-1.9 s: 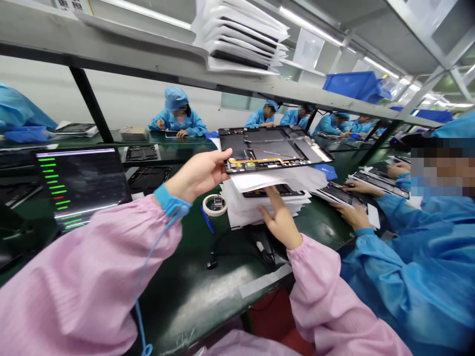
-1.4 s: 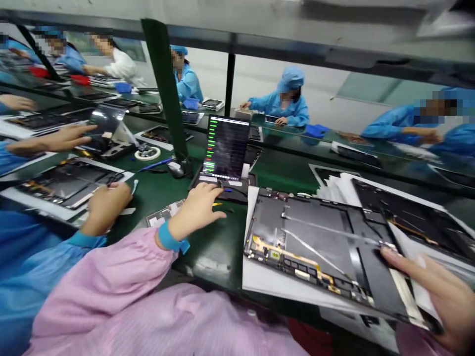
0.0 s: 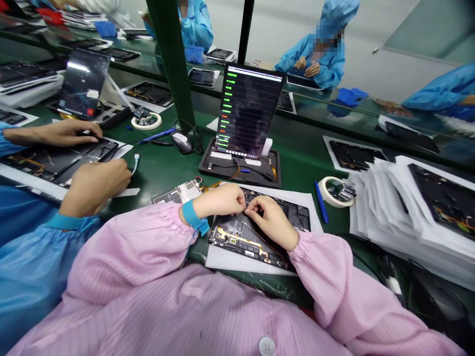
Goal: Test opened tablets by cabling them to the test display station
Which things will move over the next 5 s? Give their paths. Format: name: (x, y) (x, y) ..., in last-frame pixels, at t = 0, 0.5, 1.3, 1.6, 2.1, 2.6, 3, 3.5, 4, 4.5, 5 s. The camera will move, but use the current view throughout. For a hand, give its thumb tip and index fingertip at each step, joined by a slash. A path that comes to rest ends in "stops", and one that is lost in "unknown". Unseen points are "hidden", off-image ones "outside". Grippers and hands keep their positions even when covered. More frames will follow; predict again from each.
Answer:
opened tablet on white sheet: (356, 156) (356, 156) (356, 156) (353, 149) (337, 146) (353, 112) outside outside stops
orange ribbon cable: (213, 186) (213, 188) (214, 194) stops
black cable with straight plug: hidden hidden hidden hidden hidden hidden hidden (347, 275) (337, 267) (334, 265) (336, 276)
black cable with angled plug: (357, 269) (357, 269) (357, 269) (357, 269) (357, 269) (357, 269) (357, 269) (356, 247) hidden hidden hidden
left hand: (240, 210)/(243, 214) (245, 207)/(246, 212) (267, 188)/(268, 189) (269, 197)/(269, 201) (270, 200)/(267, 205) (267, 194)/(267, 199) (273, 197)/(269, 198) (295, 207)/(288, 202) (305, 215)/(295, 212) (304, 215)/(296, 214) (313, 218)/(306, 217)
right hand: (246, 211)/(249, 213) (253, 206)/(251, 205) (261, 212)/(258, 208) (329, 159)/(332, 157) (330, 161)/(335, 156) (384, 112)/(380, 111) outside (355, 255)/(350, 247) (347, 272)/(333, 266) (338, 265)/(326, 259) (337, 280)/(325, 266)

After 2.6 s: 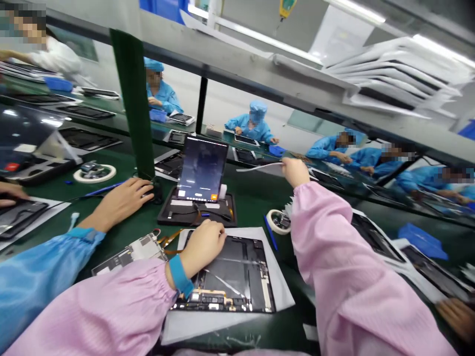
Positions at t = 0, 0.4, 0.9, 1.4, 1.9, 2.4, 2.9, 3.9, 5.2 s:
opened tablet on white sheet: (271, 165) (343, 193) (345, 225) stops
black cable with straight plug: hidden hidden (295, 294) (285, 287) (284, 286) (287, 297) (284, 292) (283, 294) hidden
left hand: (224, 232)/(225, 237) (229, 234)/(227, 236) (249, 240)/(243, 236) (257, 245)/(250, 244) (257, 246)/(251, 247) (262, 247)/(258, 247) (257, 248)/(253, 249) (260, 248)/(257, 245) (195, 199)/(195, 186)
right hand: (285, 166)/(284, 165) (379, 212)/(371, 202) (296, 272)/(292, 266) (291, 289)/(282, 288) (286, 285)/(278, 283) (288, 301)/(278, 291) (282, 298)/(275, 282) (282, 296)/(278, 290) unknown

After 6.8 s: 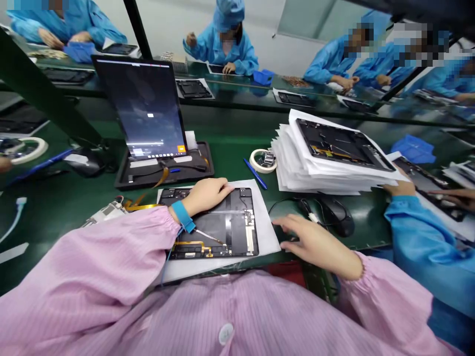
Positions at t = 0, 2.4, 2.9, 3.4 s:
black cable with angled plug: (272, 215) (257, 217) stops

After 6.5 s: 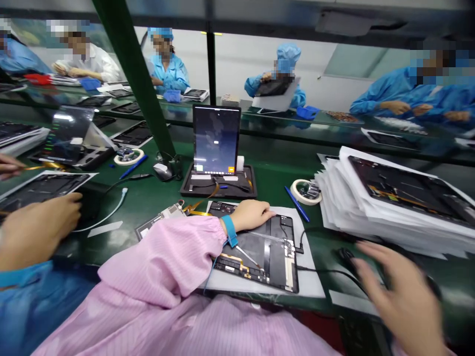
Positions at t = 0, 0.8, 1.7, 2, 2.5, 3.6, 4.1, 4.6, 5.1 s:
opened tablet on white sheet: (252, 247) (252, 247) (252, 247) (252, 247) (252, 247) (238, 238) (281, 132) (242, 144) (242, 144)
blue pen: (297, 204) (290, 199) (324, 235) (317, 237) (306, 218) (271, 185) stops
orange ribbon cable: (199, 213) (199, 213) hidden hidden hidden (221, 187) (212, 181) (222, 186) (223, 187)
left hand: (276, 214)/(265, 217) (211, 163)/(210, 158) (234, 231)/(225, 226) (227, 226)/(220, 228) (224, 224)/(223, 229) (228, 189)/(228, 193) (222, 174)/(225, 176) (232, 184)/(235, 187) (232, 186)/(236, 188)
right hand: (333, 264)/(330, 247) (290, 200)/(283, 190) (293, 230)/(298, 236) (289, 230)/(294, 236) (285, 208)/(285, 205) (259, 208)/(263, 211) (306, 149)/(305, 149) (289, 152)/(293, 148) (290, 171)/(292, 167)

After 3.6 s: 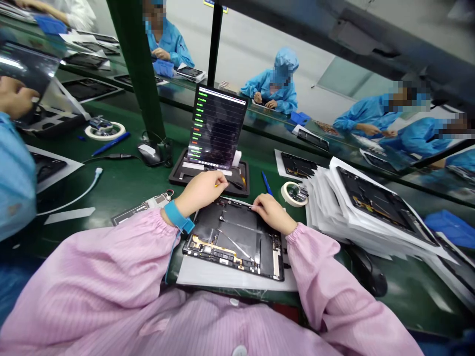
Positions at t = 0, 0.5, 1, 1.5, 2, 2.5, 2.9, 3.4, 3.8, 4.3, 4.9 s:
opened tablet on white sheet: (236, 237) (296, 134) (252, 140) (252, 140) (252, 140) hidden hidden hidden hidden hidden hidden
opened tablet on white sheet: (298, 165) (295, 162) (294, 160) (292, 160) (279, 145) (276, 184) (249, 241) (245, 248) stops
orange ribbon cable: (221, 182) (215, 176) (223, 184) (224, 185) (224, 184) (216, 180) (210, 177) (184, 199) stops
left hand: (227, 184)/(225, 188) (225, 168)/(226, 170) (232, 180)/(234, 183) (233, 181)/(235, 184) (232, 183)/(234, 185) (217, 160)/(216, 164) (222, 176)/(220, 179) (226, 226)/(228, 230) stops
right hand: (253, 206)/(256, 210) (306, 154)/(303, 154) (285, 154)/(289, 150) (282, 173)/(285, 169) (287, 153)/(292, 150) (313, 188)/(308, 185) (229, 280)/(236, 275) (233, 229)/(234, 230) stops

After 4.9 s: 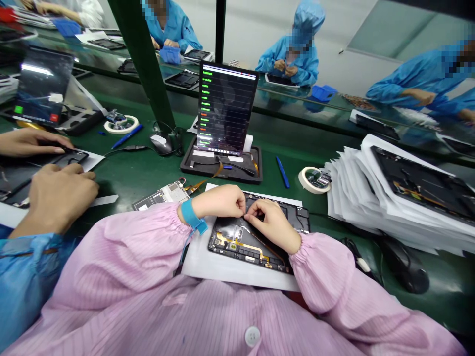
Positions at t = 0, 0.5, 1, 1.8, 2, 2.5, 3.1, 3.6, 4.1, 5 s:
orange ribbon cable: (195, 187) (194, 187) (195, 188) (240, 211) (196, 189) stops
black cable with straight plug: (306, 244) (306, 244) (306, 244) (306, 244) (306, 244) (306, 244) (333, 248) (336, 248) (335, 252) (329, 242)
left hand: (240, 213)/(243, 216) (242, 215)/(243, 216) (242, 213)/(243, 217) (263, 156)/(255, 142) (284, 202)/(278, 200) (282, 204)/(270, 208) stops
right hand: (246, 216)/(250, 217) (246, 217)/(250, 218) (248, 219)/(249, 214) (256, 215)/(253, 215) (328, 210)/(317, 206) (339, 241)/(331, 236) (329, 250)/(319, 248) (332, 249)/(322, 247) (326, 258)/(317, 252) (321, 250)/(315, 245)

